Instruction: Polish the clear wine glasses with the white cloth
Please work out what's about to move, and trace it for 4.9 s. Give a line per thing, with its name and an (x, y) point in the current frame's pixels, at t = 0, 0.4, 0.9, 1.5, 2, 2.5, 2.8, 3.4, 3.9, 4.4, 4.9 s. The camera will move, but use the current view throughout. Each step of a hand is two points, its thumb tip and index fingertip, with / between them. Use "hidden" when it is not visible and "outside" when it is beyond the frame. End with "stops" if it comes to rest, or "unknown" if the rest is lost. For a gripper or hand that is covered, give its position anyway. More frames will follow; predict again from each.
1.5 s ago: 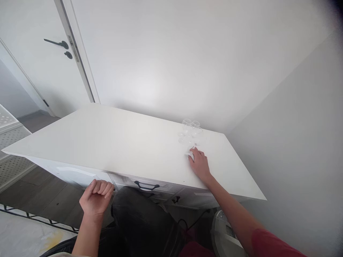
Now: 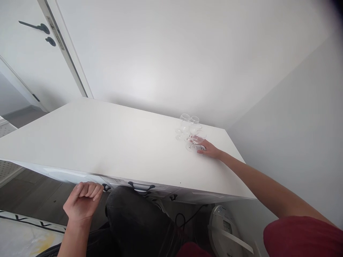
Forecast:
white cloth: (200, 148) (197, 146) (195, 145) (198, 154) (176, 163) (125, 147) (99, 140) (98, 140) (167, 167) (190, 141) (175, 137)
clear wine glass: hidden hidden hidden hidden hidden (177, 130) (177, 130) (177, 130) (177, 130) (177, 130) (169, 130)
clear wine glass: hidden hidden hidden hidden hidden (180, 125) (180, 125) (180, 125) (180, 125) (180, 125) (172, 124)
clear wine glass: (195, 139) (195, 140) (194, 141) (200, 149) (178, 160) (115, 143) (85, 134) stops
clear wine glass: (189, 128) (189, 129) (187, 130) (191, 137) (170, 147) (116, 126) (89, 119) (87, 119) stops
left hand: (83, 183)/(78, 197) (89, 182)/(82, 195) (88, 182)/(82, 195) (80, 186)/(77, 200) (76, 188)/(74, 203) (73, 188)/(73, 204) (73, 188)/(74, 204) (73, 188)/(73, 205) (84, 186)/(79, 204) (89, 184)/(84, 202) (96, 182)/(89, 199)
right hand: (196, 151)/(190, 143) (192, 148)/(185, 139) (189, 147)/(183, 139) (193, 157)/(187, 147) (173, 168)/(164, 158) (116, 152)/(113, 143) (89, 145)/(89, 136) (87, 144)/(90, 133) (163, 168)/(157, 159) (186, 143)/(184, 133) (170, 136)/(166, 130)

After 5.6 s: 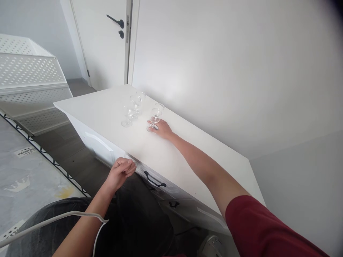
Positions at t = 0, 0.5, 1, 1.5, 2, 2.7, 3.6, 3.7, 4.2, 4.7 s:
white cloth: (154, 127) (146, 124) (142, 123) (142, 123) (149, 134) (156, 150) (177, 131) (177, 133) (173, 139) (161, 141)
clear wine glass: (154, 120) (145, 116) (141, 115) (141, 115) (148, 126) (155, 144) (155, 142) (155, 142) (153, 141) (145, 144)
clear wine glass: (159, 113) (150, 108) (145, 106) stops
left hand: (132, 160)/(121, 171) (132, 160)/(121, 171) (134, 160)/(123, 171) (133, 160)/(122, 171) (133, 162)/(122, 172) (131, 160)/(121, 171) (132, 178)/(119, 190) (127, 176)/(114, 191) (157, 151)/(149, 140) (157, 149)/(148, 147)
right hand: (149, 128)/(148, 122) (140, 125)/(140, 120) (137, 124)/(137, 119) (136, 124)/(137, 121) (143, 135)/(143, 128) (154, 150)/(148, 145) (183, 135)/(181, 136) (184, 135)/(182, 136) (178, 133)/(174, 135) (167, 138)/(166, 138)

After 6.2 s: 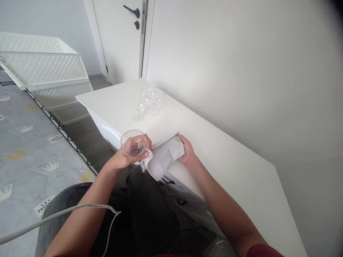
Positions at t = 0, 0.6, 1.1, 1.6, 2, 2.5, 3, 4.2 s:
white cloth: (163, 156) (178, 136) (167, 138) (166, 147) (165, 147) (168, 148) (169, 149) (167, 146)
clear wine glass: (134, 146) (132, 130) (153, 140) (157, 147) (158, 147) (159, 148) (161, 151) (159, 148)
left hand: (150, 154)/(147, 151) (139, 132)/(140, 128) (155, 149)/(151, 134) (157, 156)/(156, 139) (159, 155)/(157, 140) (164, 156)/(158, 143) (161, 158)/(158, 144) (158, 156)/(156, 141)
right hand: (176, 134)/(173, 135) (192, 130)/(190, 129) (169, 141)/(167, 138) (169, 143)/(164, 132) (166, 143)/(162, 133) (170, 143)/(162, 140) (170, 142)/(163, 142) (169, 140)/(164, 134)

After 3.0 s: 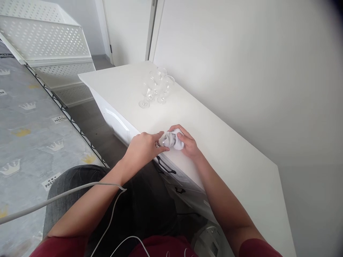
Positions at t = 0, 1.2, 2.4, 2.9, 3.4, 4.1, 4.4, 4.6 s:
white cloth: (175, 139) (174, 136) (187, 134) (184, 141) (182, 142) (179, 142) (179, 140) (187, 144)
clear wine glass: (167, 140) (165, 137) (174, 131) (175, 134) (181, 143) (174, 145) (173, 144) (180, 148)
left hand: (166, 148)/(163, 133) (162, 145)/(161, 130) (177, 138)/(175, 150) (172, 141)/(170, 150) (181, 154)/(179, 161) (168, 153)/(166, 158) (165, 151)/(163, 155) (175, 152)/(168, 160)
right hand: (177, 132)/(169, 131) (176, 130)/(170, 124) (197, 125)/(176, 136) (169, 133)/(170, 144) unknown

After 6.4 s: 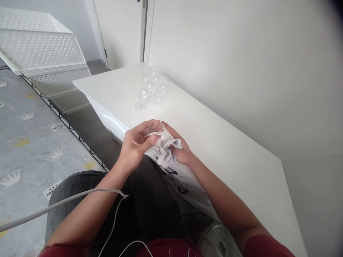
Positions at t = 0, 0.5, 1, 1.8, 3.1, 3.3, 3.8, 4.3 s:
white cloth: (168, 148) (175, 134) (179, 143) (191, 144) (186, 135) stops
clear wine glass: (158, 139) (159, 135) (170, 149) (167, 144) (165, 142) stops
left hand: (161, 138)/(160, 123) (165, 147)/(154, 122) (171, 159)/(185, 147) (158, 131)/(161, 146) (169, 148)/(174, 141) (169, 149)/(174, 140) (164, 137)/(171, 139) (166, 141)/(170, 139)
right hand: (164, 144)/(162, 123) (185, 122)/(178, 123) (184, 121)/(182, 136) (190, 138)/(183, 142) (187, 123)/(184, 134) (188, 124)/(185, 135) (189, 126)/(181, 135) (187, 126)/(180, 136)

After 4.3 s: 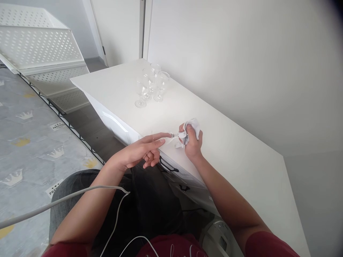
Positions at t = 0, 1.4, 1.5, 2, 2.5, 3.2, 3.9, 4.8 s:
white cloth: (189, 133) (168, 143) (169, 142) (169, 144) (168, 144) (167, 143) (191, 124) (182, 125)
clear wine glass: (163, 138) (154, 129) (155, 129) (162, 128) (162, 122) (166, 118) (208, 109) (219, 111)
left hand: (167, 138)/(171, 136) (160, 135)/(157, 137) (162, 136)/(158, 138) (164, 137)/(162, 134) (162, 138)/(165, 123) (162, 137)/(162, 114) (144, 113)/(139, 105) (137, 100)/(136, 90)
right hand: (189, 123)/(182, 134) (167, 144)/(160, 133) (168, 144)/(161, 133) (166, 143)/(160, 134) (164, 143)/(159, 132) (163, 142)/(157, 131) (190, 127)/(193, 121) (186, 123)/(182, 118)

